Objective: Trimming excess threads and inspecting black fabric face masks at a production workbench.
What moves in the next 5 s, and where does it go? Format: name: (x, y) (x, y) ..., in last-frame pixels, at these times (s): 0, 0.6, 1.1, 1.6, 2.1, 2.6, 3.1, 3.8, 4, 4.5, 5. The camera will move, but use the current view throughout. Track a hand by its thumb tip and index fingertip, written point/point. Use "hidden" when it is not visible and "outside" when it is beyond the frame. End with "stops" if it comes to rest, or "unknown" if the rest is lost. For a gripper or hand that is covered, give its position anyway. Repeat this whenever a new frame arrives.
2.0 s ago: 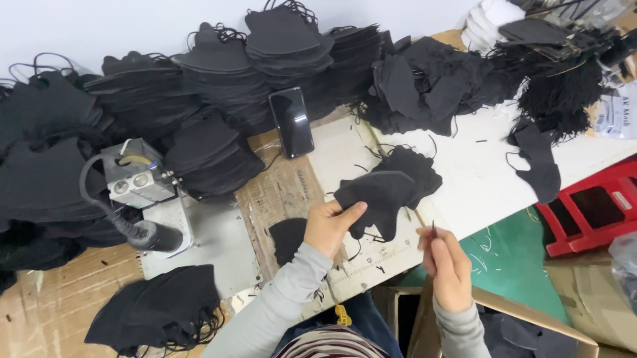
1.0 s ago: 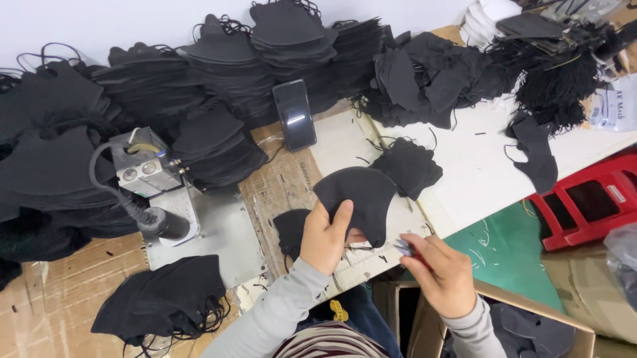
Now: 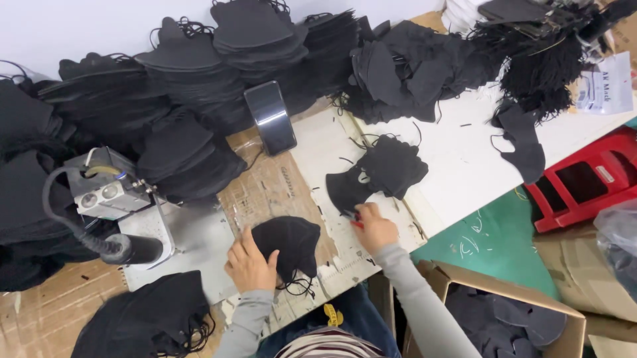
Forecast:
red-handled thread snips: (356, 221) (404, 202) (384, 262) (364, 259) (364, 277) (383, 260) (410, 210) (406, 178) (390, 188) (379, 201) (406, 234)
black fabric face mask: (289, 244) (270, 241) (270, 241) (270, 241) (270, 241) (270, 241) hidden hidden hidden hidden hidden
black fabric face mask: (349, 189) (360, 224) (364, 210) (356, 210) (365, 220) (339, 214) (291, 238) (298, 235) (279, 237) stops
black fabric face mask: hidden hidden hidden hidden hidden hidden hidden (366, 185) (362, 186) (366, 184) (352, 192)
left hand: (277, 250)/(248, 229) (343, 230)/(347, 217) (348, 222)/(347, 214) (347, 223)/(345, 214) (348, 232)/(348, 215) (325, 220)/(328, 200) (286, 245)/(275, 236) (295, 226)/(285, 211) (310, 219)/(306, 209) (357, 229)/(350, 201) (338, 203)/(345, 196)
right hand: (356, 223)/(360, 210) (398, 213)/(394, 206) (380, 264)/(377, 244) (359, 267)/(362, 244) (365, 284)/(365, 265) (383, 269)/(382, 245) (397, 216)/(406, 210) (398, 185)/(403, 180) (381, 193)/(392, 183) (368, 209)/(377, 211) (402, 242)/(399, 222)

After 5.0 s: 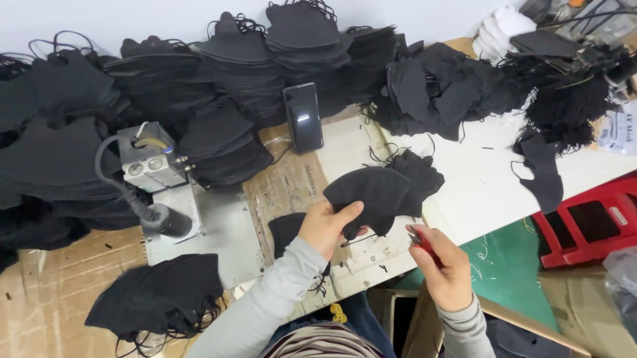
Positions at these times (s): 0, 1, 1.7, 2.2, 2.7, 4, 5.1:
red-handled thread snips: (420, 242) (418, 276) (379, 266) (373, 264) (403, 200) (378, 258) (382, 293)
black fabric face mask: (370, 197) (371, 211) (378, 215) (385, 219) (296, 240) (291, 234) (291, 234)
black fabric face mask: hidden hidden hidden hidden (378, 192) (374, 213) (386, 226)
left hand: (357, 206)/(363, 201) (355, 223)/(361, 214) (364, 229)/(367, 234) (372, 235)/(375, 226) (286, 244)/(254, 214) (366, 235)/(365, 242) (368, 244)/(372, 232)
right hand: (415, 249)/(414, 229) (412, 284)/(410, 264) (374, 274)/(376, 250) (372, 274)/(377, 253) (392, 204)/(410, 193) (379, 269)/(383, 246) (388, 298)/(386, 278)

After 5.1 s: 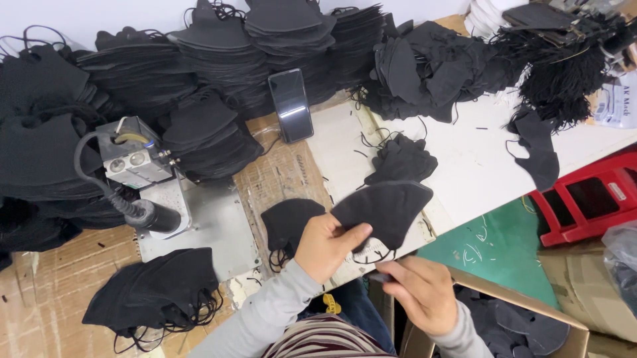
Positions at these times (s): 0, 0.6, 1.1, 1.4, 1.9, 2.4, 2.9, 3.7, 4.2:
red-handled thread snips: (381, 277) (395, 248) (418, 186) (409, 187) (426, 222) (404, 247) (391, 263) (371, 254) (417, 213)
black fabric face mask: (384, 210) (360, 201) (292, 228) (288, 222) (288, 222) (288, 222) (288, 222) (288, 222) hidden
black fabric face mask: hidden hidden (394, 172) (388, 177) (366, 196) (358, 210) (357, 225) (364, 206) (306, 227)
left hand: (366, 229)/(370, 217) (350, 216)/(358, 200) (279, 235)/(258, 219) (314, 228)/(308, 209) (355, 206)/(358, 198) (345, 215)/(352, 203) (343, 226)/(356, 215) (353, 216)/(355, 210) (309, 230)/(295, 214)
right hand: (388, 282)/(385, 262) (392, 257)/(396, 232) (403, 188)/(421, 179) (396, 192)/(404, 195) (431, 232)/(422, 216) (403, 257)/(402, 232) (392, 273)/(391, 247) (372, 263)/(370, 238) (407, 219)/(410, 212)

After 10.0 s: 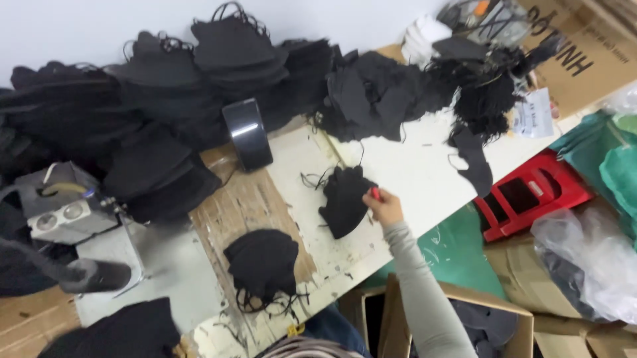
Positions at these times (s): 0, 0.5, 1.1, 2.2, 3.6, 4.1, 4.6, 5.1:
red-handled thread snips: (375, 193) (369, 207) (374, 244) (396, 234) (409, 257) (449, 273) (398, 261) (376, 276)
black fabric face mask: (345, 207) (351, 261) (354, 284) (338, 246) (402, 217) (424, 217) (433, 217) (374, 243)
left hand: (155, 321)/(166, 242) (324, 242)/(320, 218) (336, 221)/(356, 224) (322, 212)/(326, 199) (360, 229)/(366, 220) (378, 233)/(379, 219) (391, 237)/(390, 222) (331, 258)/(333, 252)
right hand: (366, 200)/(368, 200) (357, 217)/(353, 209) (367, 241)/(360, 227) (381, 245)/(381, 235) (411, 266)/(409, 238) (437, 284)/(428, 259) (399, 272)/(398, 247) (379, 287)/(372, 270)

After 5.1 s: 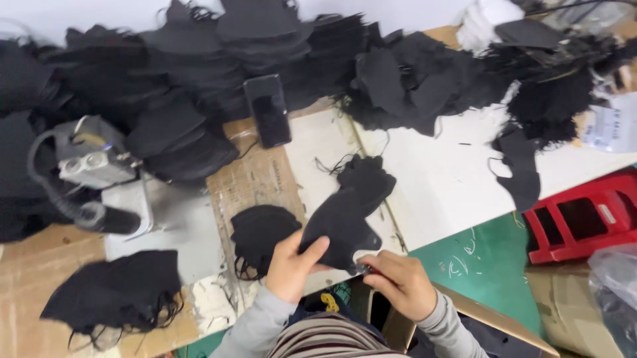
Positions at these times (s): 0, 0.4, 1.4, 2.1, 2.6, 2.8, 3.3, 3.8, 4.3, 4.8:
red-handled thread snips: (366, 270) (398, 225) (376, 269) (362, 208) (344, 217) (348, 212) (383, 169) (411, 156) (380, 237) (371, 239)
black fabric face mask: (339, 229) (337, 239) (354, 232) (261, 240) (261, 234) stops
left hand: (324, 243)/(328, 238) (340, 241)/(341, 236) (362, 248)/(366, 234) (247, 255)/(229, 239) (269, 250)/(265, 241) (270, 250)/(268, 241) (274, 224)/(275, 217) (351, 207)/(352, 205) (356, 202)/(359, 194) (355, 205)/(359, 194)
right hand: (367, 281)/(363, 263) (384, 234)/(381, 220) (375, 282)/(378, 256) (370, 210)/(366, 201) (352, 212)/(353, 210) (352, 218)/(351, 202) (371, 177)/(373, 165) (402, 169)/(392, 153) (377, 246)/(377, 222) (368, 247)/(368, 222)

